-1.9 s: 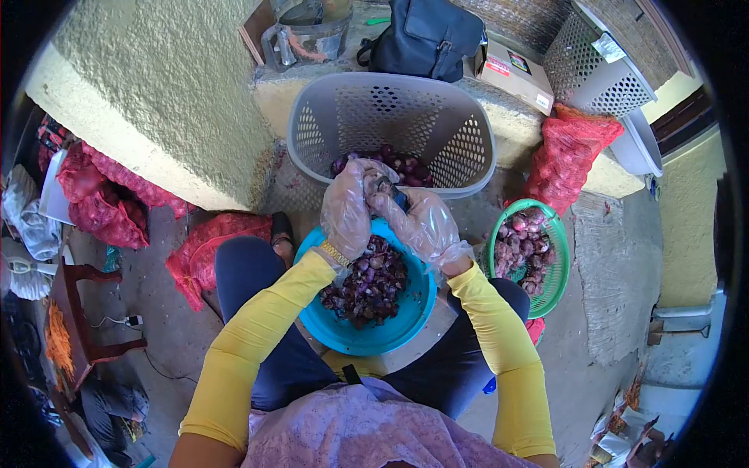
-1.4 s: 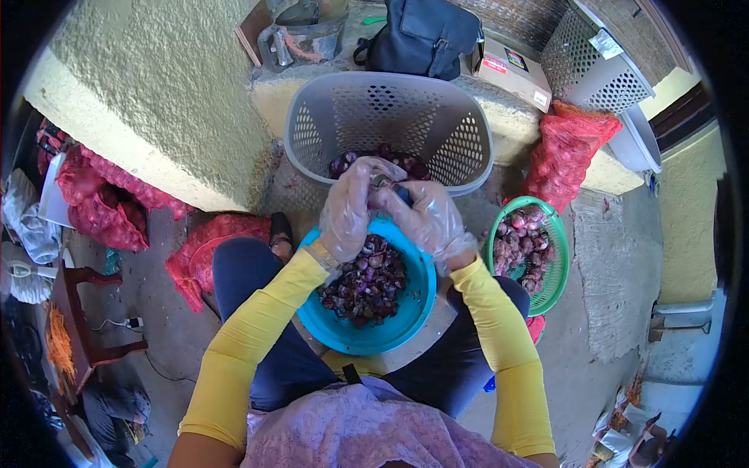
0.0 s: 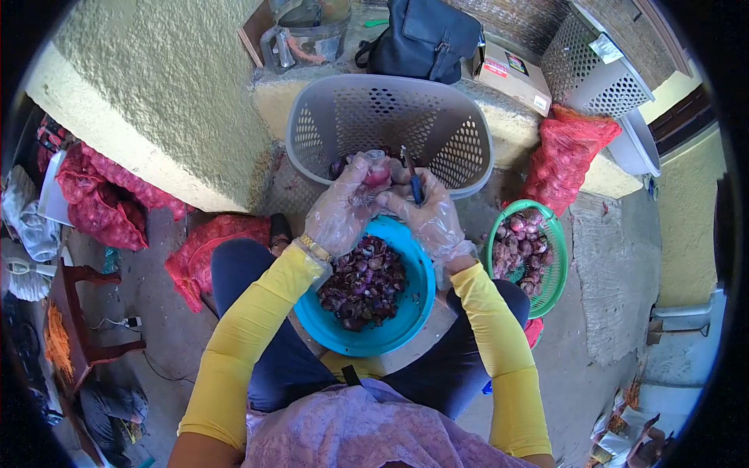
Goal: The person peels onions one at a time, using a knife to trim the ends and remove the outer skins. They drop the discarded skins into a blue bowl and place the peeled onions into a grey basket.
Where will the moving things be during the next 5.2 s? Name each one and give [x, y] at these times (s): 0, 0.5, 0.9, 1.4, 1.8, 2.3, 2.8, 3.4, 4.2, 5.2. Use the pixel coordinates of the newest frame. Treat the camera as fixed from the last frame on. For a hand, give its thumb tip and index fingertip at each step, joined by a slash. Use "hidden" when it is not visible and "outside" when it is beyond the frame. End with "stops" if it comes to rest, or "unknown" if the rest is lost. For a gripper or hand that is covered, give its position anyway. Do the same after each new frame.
red onion: [376, 173] [385, 176] [390, 189] [392, 184] [389, 183] [389, 184] [395, 186] [385, 174] [343, 151] [346, 152]
small knife with blue handle: [413, 177] [427, 173] [425, 178] [429, 178] [432, 172] [418, 203] [410, 203] [393, 212] [424, 146] [407, 136]
left hand: [362, 162]/[382, 160] [394, 195]/[391, 154] [392, 214]/[396, 169] [398, 206]/[401, 160] [392, 203]/[391, 162] [391, 201]/[392, 166] [395, 203]/[397, 168] [392, 184]/[389, 151] [327, 128]/[373, 146] [323, 128]/[371, 146]
right hand: [380, 199]/[393, 181] [403, 185]/[404, 183] [406, 191]/[404, 192] [410, 186]/[410, 190] [417, 187]/[414, 190] [416, 239]/[429, 207] [408, 245]/[413, 228] [386, 248]/[401, 215] [409, 160]/[404, 148] [411, 160]/[394, 152]

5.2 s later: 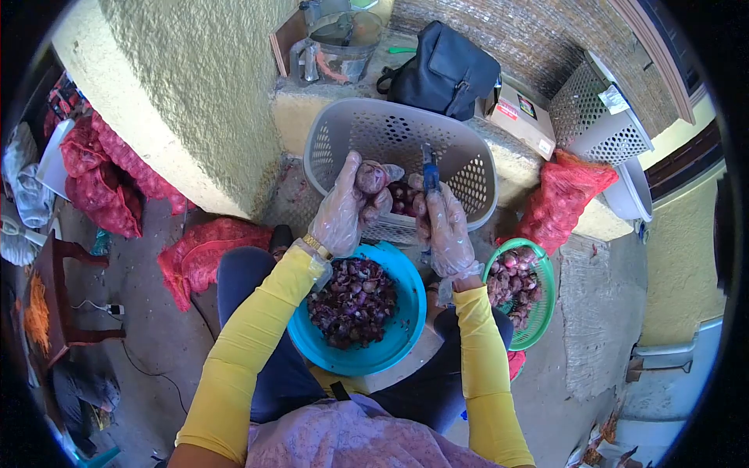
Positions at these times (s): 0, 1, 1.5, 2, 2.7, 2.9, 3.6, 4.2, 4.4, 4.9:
red onion: [371, 178] [352, 175] [364, 180] [388, 203] [391, 210] [388, 210] [395, 215] [376, 197] [376, 199] [384, 199]
small knife with blue handle: [429, 171] [386, 266] [434, 202] [433, 205] [431, 207] [428, 213] [441, 201] [418, 223] [415, 206] [412, 207]
left hand: [353, 152]/[394, 176] [331, 145]/[375, 172] [352, 149]/[394, 180] [382, 169]/[410, 203] [390, 174]/[410, 209] [391, 178]/[399, 217] [398, 193]/[412, 217] [368, 182]/[389, 178] [372, 180]/[391, 179] [375, 174]/[396, 172]
right hand: [431, 193]/[415, 184] [391, 267]/[400, 271] [429, 211]/[426, 208] [409, 209]/[419, 188] [410, 216]/[410, 201] [409, 215]/[408, 201] [418, 204]/[418, 206] [404, 240]/[406, 238] [413, 214]/[410, 225] [395, 216]/[409, 213]

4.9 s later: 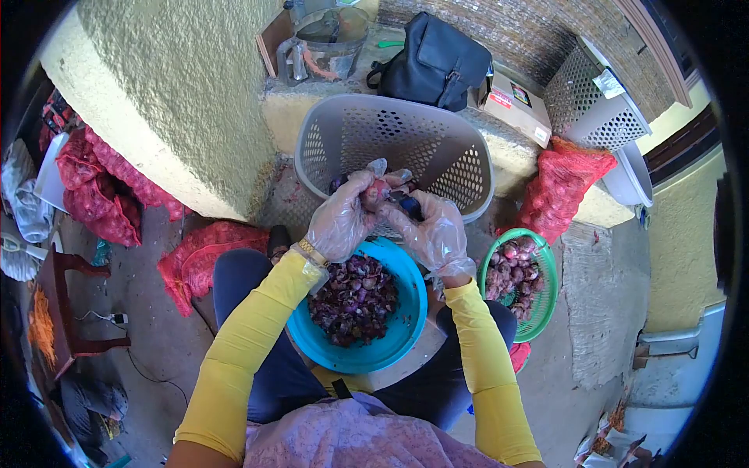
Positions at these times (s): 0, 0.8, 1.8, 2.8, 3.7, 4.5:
red onion: [374, 194] [374, 195] [383, 194] [381, 189] [367, 190] [381, 216]
small knife with blue handle: [404, 201] [403, 205] [406, 208] hidden [390, 234] [402, 217]
left hand: [364, 169]/[385, 167] [365, 175]/[388, 170] [369, 174]/[395, 176] [371, 181]/[384, 162] [347, 167]/[375, 166] [378, 187]/[404, 193]
right hand: [386, 211]/[401, 207] [383, 214]/[394, 196] [384, 209]/[391, 213] [388, 201]/[380, 220] [375, 252]/[407, 244] [378, 234]/[394, 203]

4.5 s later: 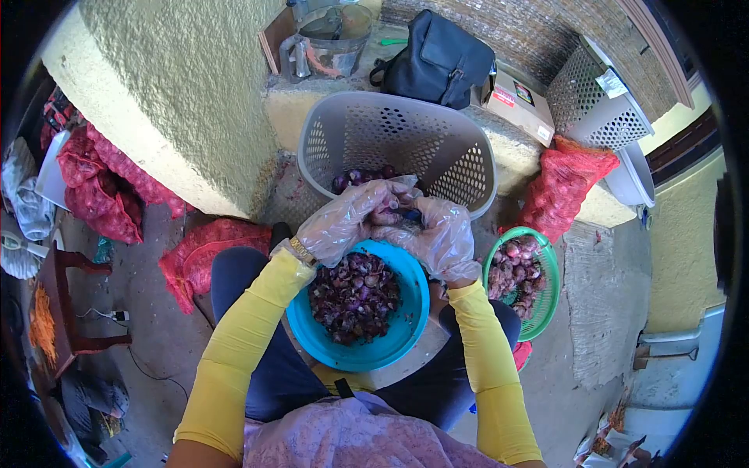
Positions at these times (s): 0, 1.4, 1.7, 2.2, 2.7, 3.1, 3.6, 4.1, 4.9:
red onion: [385, 213] [386, 205] [383, 202] [381, 209] [383, 207] [375, 195] [385, 211] stops
small knife with blue handle: [406, 214] [407, 226] [396, 234] [406, 213] [400, 223] [392, 232] [408, 214] [402, 222] [405, 216]
left hand: [382, 184]/[408, 190] [385, 196]/[398, 188] [378, 186]/[391, 179] [384, 194]/[402, 177] [380, 193]/[395, 182] [366, 175]/[389, 171] [386, 189]/[405, 192] [385, 192]/[403, 199] [382, 177]/[406, 198]
right hand: [382, 232]/[398, 201] [382, 239]/[404, 224] [375, 251]/[391, 225] [385, 223]/[399, 201] [380, 230]/[399, 231] [378, 251]/[395, 231] [383, 232]/[404, 214] [381, 231]/[391, 225] [384, 231]/[393, 194]

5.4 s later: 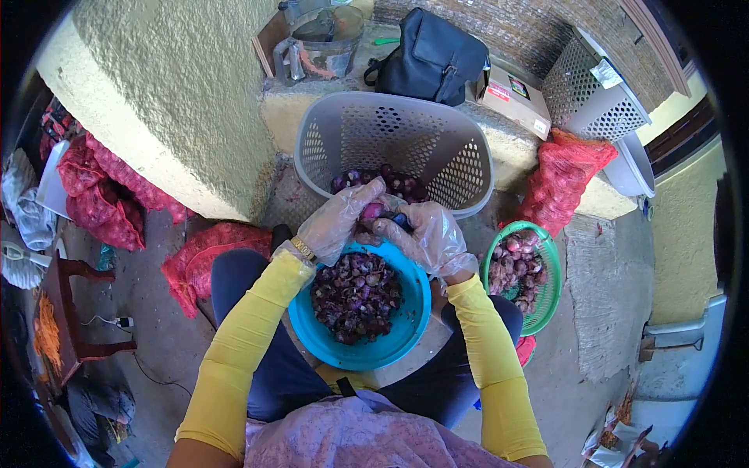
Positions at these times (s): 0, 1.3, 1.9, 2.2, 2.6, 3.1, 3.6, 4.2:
red onion: [372, 214] [369, 215] [368, 216] [363, 212] [372, 208] [371, 211] [362, 206] [367, 191]
small knife with blue handle: [397, 219] [391, 220] [390, 228] [379, 239] [397, 213] [390, 219] [380, 242] [405, 209]
left hand: [376, 181]/[394, 207] [370, 178]/[389, 200] [366, 179]/[393, 209] [359, 173]/[383, 203] [364, 174]/[391, 191] [363, 181]/[388, 200] [355, 170]/[381, 186] [355, 172]/[374, 165]
right hand: [379, 228]/[376, 203] [370, 237]/[379, 201] [369, 238]/[374, 212] [366, 250]/[391, 239] [374, 237]/[388, 206] [377, 231]/[387, 215] [369, 259]/[396, 244] [377, 235]/[400, 212]

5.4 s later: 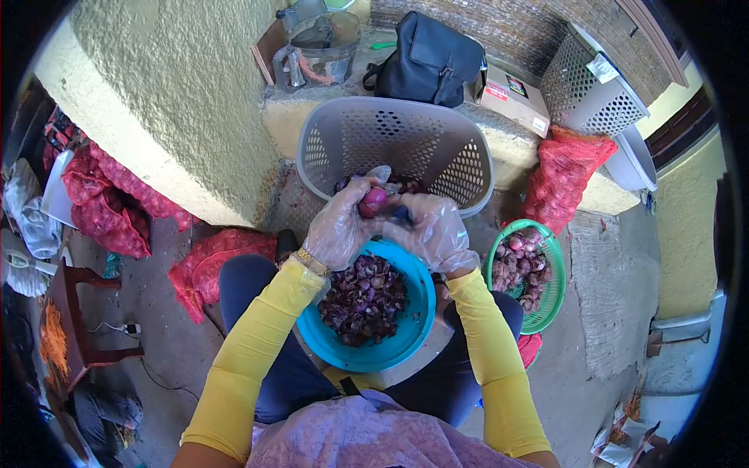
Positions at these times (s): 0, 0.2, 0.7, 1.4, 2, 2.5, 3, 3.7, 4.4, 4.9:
small knife with blue handle: [397, 212] [401, 203] [403, 207] [388, 232] [404, 208] [386, 235] [401, 201] [396, 218] [398, 214] [405, 203]
left hand: [365, 181]/[385, 180] [369, 190]/[385, 183] [368, 181]/[388, 178] [363, 180]/[383, 174] [369, 183]/[387, 173] [360, 176]/[375, 168] [360, 176]/[382, 171] [359, 176]/[375, 165] [363, 179]/[382, 171] [364, 178]/[384, 169]
right hand: [377, 236]/[393, 217] [378, 221]/[394, 200] [381, 214]/[383, 197] [372, 244]/[386, 226] [379, 213]/[387, 197] [370, 248]/[389, 232] [379, 214]/[397, 197] [373, 228]/[392, 215] [383, 220]/[396, 216] [378, 224]/[398, 199]

